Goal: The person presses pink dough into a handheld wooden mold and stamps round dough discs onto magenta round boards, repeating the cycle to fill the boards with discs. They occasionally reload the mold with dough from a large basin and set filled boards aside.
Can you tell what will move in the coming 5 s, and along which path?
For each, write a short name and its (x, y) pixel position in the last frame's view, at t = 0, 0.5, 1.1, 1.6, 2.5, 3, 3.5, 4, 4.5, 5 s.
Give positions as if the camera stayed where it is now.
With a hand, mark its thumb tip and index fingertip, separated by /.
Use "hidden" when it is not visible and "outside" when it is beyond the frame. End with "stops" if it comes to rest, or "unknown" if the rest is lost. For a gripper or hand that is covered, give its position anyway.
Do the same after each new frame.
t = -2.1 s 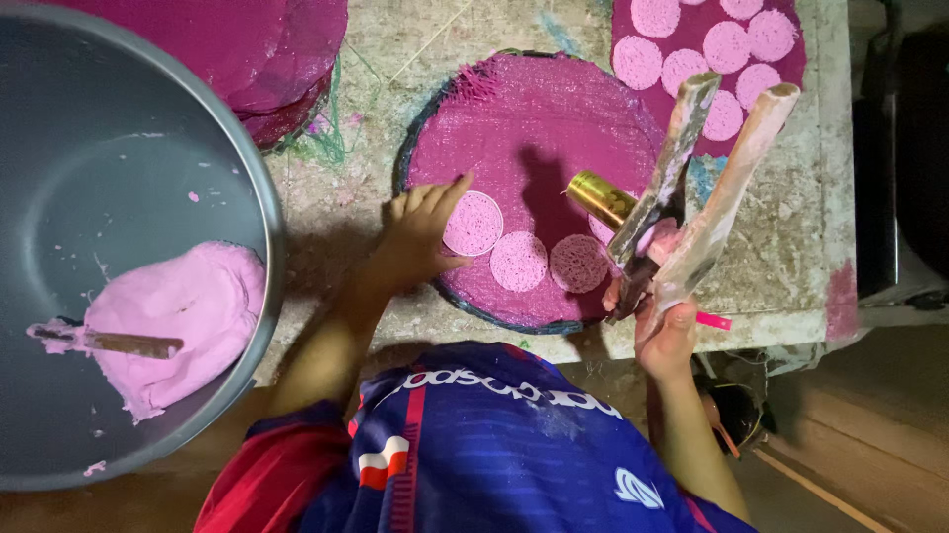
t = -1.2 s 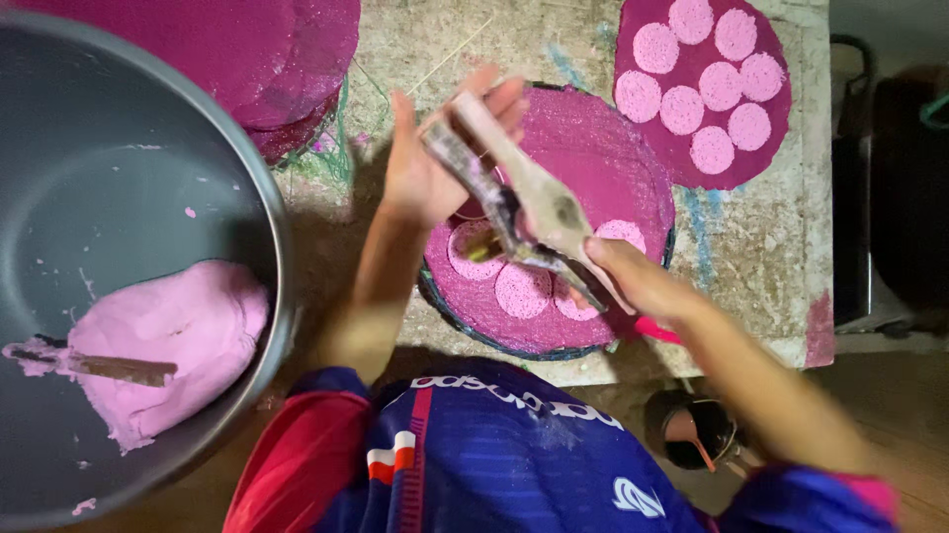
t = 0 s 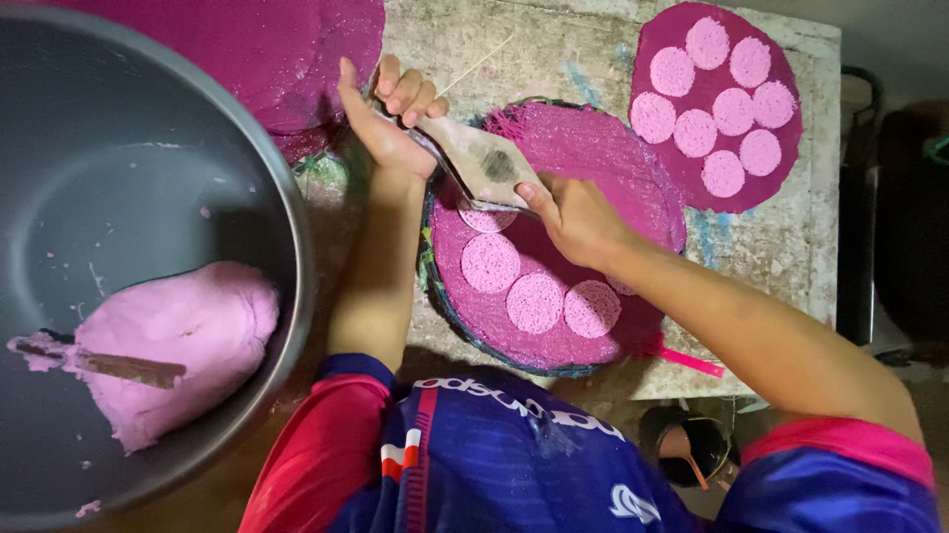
wooden dough press with brass nozzle: (483, 166) (500, 155) (569, 139) (759, 271) outside (172, 416) outside outside outside (29, 332)
white plastic ring: (486, 210) (486, 210) (491, 201) (518, 172) (534, 154) stops
dough knife: (104, 363) (104, 363) (104, 363) (104, 363) (104, 363) (104, 363) (96, 332) (112, 354) (134, 387) (23, 388)
left hand: (339, 55)/(382, 90) (366, 51)/(404, 80) (487, 204)/(451, 148) (527, 203)/(487, 112) (407, 502)/(447, 466) (57, 481)/(126, 426) outside outside outside (93, 365)/(33, 309)
right hand: (523, 185)/(530, 196) (540, 169)/(548, 179) (616, 195)/(585, 181) (760, 329)/(704, 315) outside/(529, 482) (290, 461)/(307, 458) (160, 362)/(158, 319) (125, 310)/(139, 303) (123, 412)/(137, 390) (40, 416)/(36, 396)

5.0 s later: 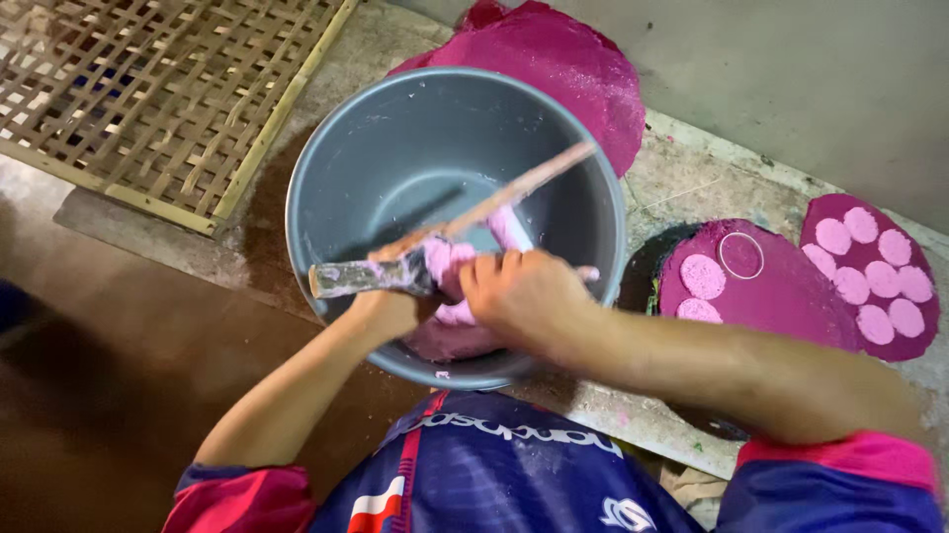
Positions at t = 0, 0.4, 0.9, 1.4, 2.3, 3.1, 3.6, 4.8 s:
wooden dough press with brass nozzle: (437, 249) (395, 214) (389, 184) (427, 244) (403, 244) (338, 178) (291, 139) (784, 379)
dough knife: (482, 268) (431, 204) (448, 243) (468, 263) (443, 259) (428, 250) (400, 287) (447, 312)
left hand: (453, 286)/(453, 235) (418, 240)/(395, 208) (407, 213)/(381, 175) (431, 276)/(434, 224) (408, 265)/(404, 209) (370, 204)/(343, 171) (328, 170)/(314, 157) (761, 416)/(769, 401)
right hand: (488, 288)/(492, 274) (500, 272)/(475, 217) (476, 276)/(470, 243) (487, 281)/(488, 267) (501, 292)/(496, 270) (467, 283)/(447, 248) (457, 317)/(426, 282) (893, 463)/(779, 410)

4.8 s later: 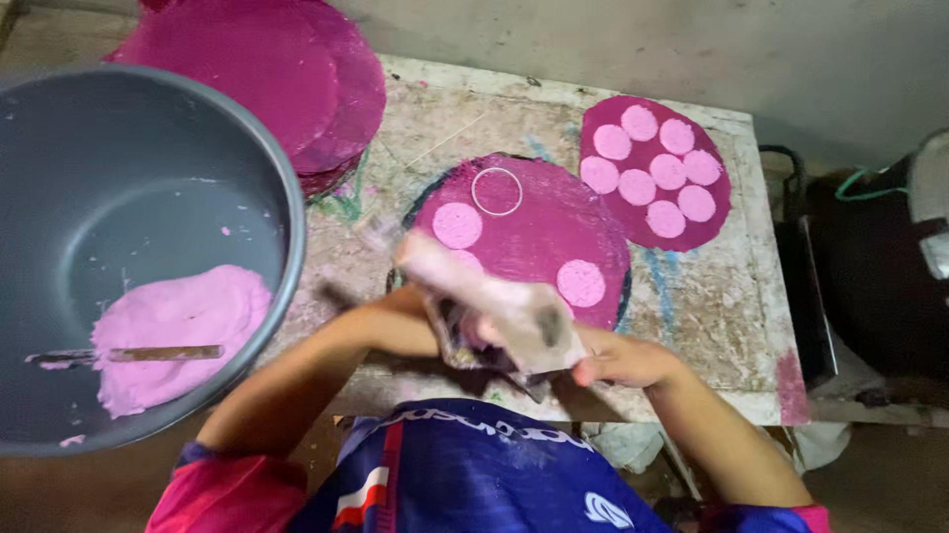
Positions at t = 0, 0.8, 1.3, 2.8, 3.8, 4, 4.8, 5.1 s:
wooden dough press with brass nozzle: (497, 318) (610, 276) (577, 287) (477, 235) (473, 235) (467, 225) (608, 278) (641, 306)
white plastic ring: (497, 191) (497, 191) (446, 270) (448, 275) (448, 275) (448, 275) (457, 273) (509, 265)
left hand: (481, 363)/(496, 343) (407, 260)/(401, 238) (446, 308)/(430, 233) (374, 172)/(397, 172) (373, 151)/(393, 157) (369, 139)/(397, 143) (456, 311)/(446, 234) (504, 303)/(509, 224)
right hand: (573, 380)/(511, 349) (614, 362)/(576, 318) (586, 370)/(557, 326) (514, 263)/(536, 302) (509, 260)/(517, 294) (502, 251)/(507, 281) (627, 345)/(581, 315) (660, 373)/(613, 331)

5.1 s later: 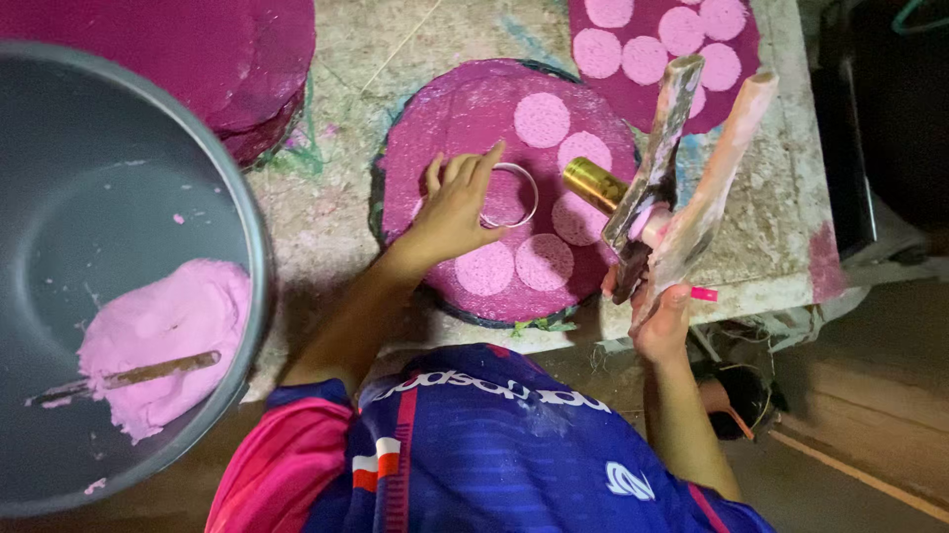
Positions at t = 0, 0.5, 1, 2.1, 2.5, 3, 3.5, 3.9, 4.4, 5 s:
wooden dough press with brass nozzle: (664, 219) (694, 235) (700, 205) (700, 230) (728, 260) (698, 245) (549, 190) (513, 186) (516, 164) (522, 163)
white plastic ring: (506, 195) (519, 205) (509, 193) (495, 199) (508, 199) (513, 209) stops
left hand: (507, 235)/(497, 144) (506, 177)/(501, 167) (510, 168)/(498, 146) (474, 190)/(483, 166) (491, 179)/(491, 168) (496, 192)/(495, 177) (412, 87)/(454, 112) (374, 104)/(411, 130) (376, 57)/(414, 95) (404, 69)/(431, 96)
right hand: (693, 295)/(633, 248) (717, 310)/(663, 263) (720, 272)/(664, 237) (709, 310)/(657, 260) (733, 331)/(685, 282) (713, 318)/(667, 276) (611, 204)/(618, 262) (559, 202)/(583, 243) (560, 190)/(570, 194) (570, 181)/(581, 202)

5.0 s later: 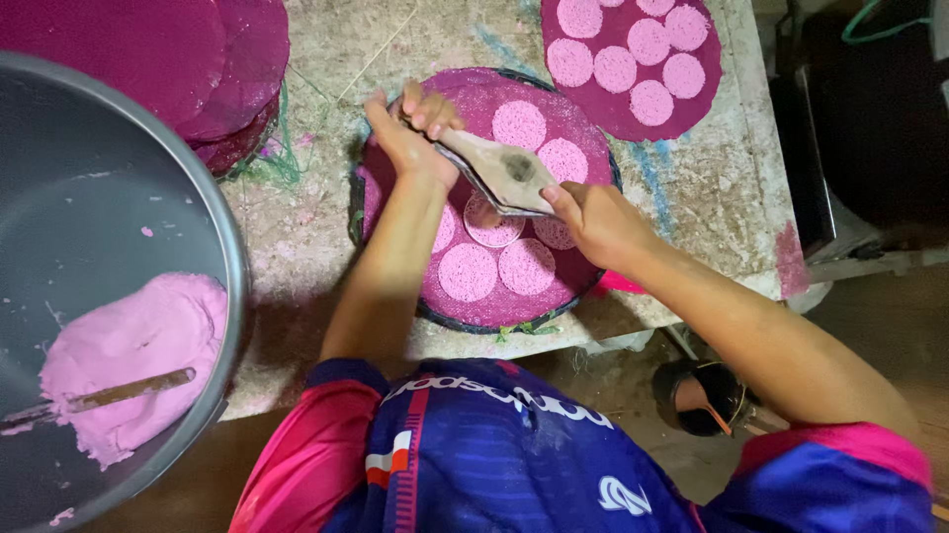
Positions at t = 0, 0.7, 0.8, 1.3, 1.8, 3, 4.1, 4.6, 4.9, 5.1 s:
wooden dough press with brass nozzle: (501, 170) (536, 149) (557, 142) (621, 189) (650, 214) (657, 219) (663, 222) stops
white plastic ring: (494, 219) (494, 219) (494, 219) (494, 219) (494, 219) (494, 219) (494, 216) (455, 155) stops
left hand: (381, 78)/(409, 105) (485, 183)/(498, 191) (458, 210)/(465, 170) (455, 204)/(466, 192) (462, 223)/(460, 218) (457, 235)/(474, 203) (495, 252)/(483, 170) (460, 193)/(435, 103) (461, 185)/(438, 103) (454, 185)/(438, 113)
right hand: (548, 187)/(560, 207) (581, 180)/(583, 209) (600, 183)/(587, 210) (649, 242)/(609, 259) (669, 267)/(620, 271) (671, 273)/(620, 270) (671, 278)/(624, 265) (675, 278)/(629, 273) stops

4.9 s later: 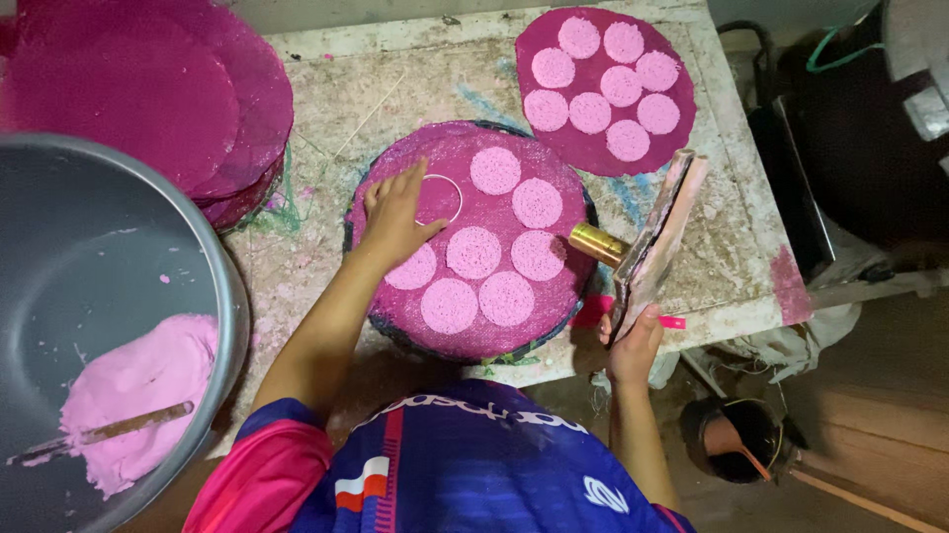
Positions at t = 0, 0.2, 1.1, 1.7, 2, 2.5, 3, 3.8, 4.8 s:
wooden dough press with brass nozzle: (647, 255) (645, 251) (592, 245) outside outside (109, 437) (94, 433) outside outside
dough knife: (104, 432) (104, 432) (104, 432) (104, 432) (104, 432) hidden hidden hidden (6, 475)
left hand: (447, 226)/(421, 153) (440, 226)/(421, 162) (458, 288)/(450, 220) outside outside/(114, 526) (104, 501)/(131, 476) (100, 489)/(108, 472) outside outside
right hand: (658, 305)/(614, 309) (658, 304)/(615, 304) (590, 304)/(585, 310) outside/(253, 487) outside (63, 425)/outside (45, 509)/outside (162, 375)/(172, 362) (114, 439)/(126, 423)

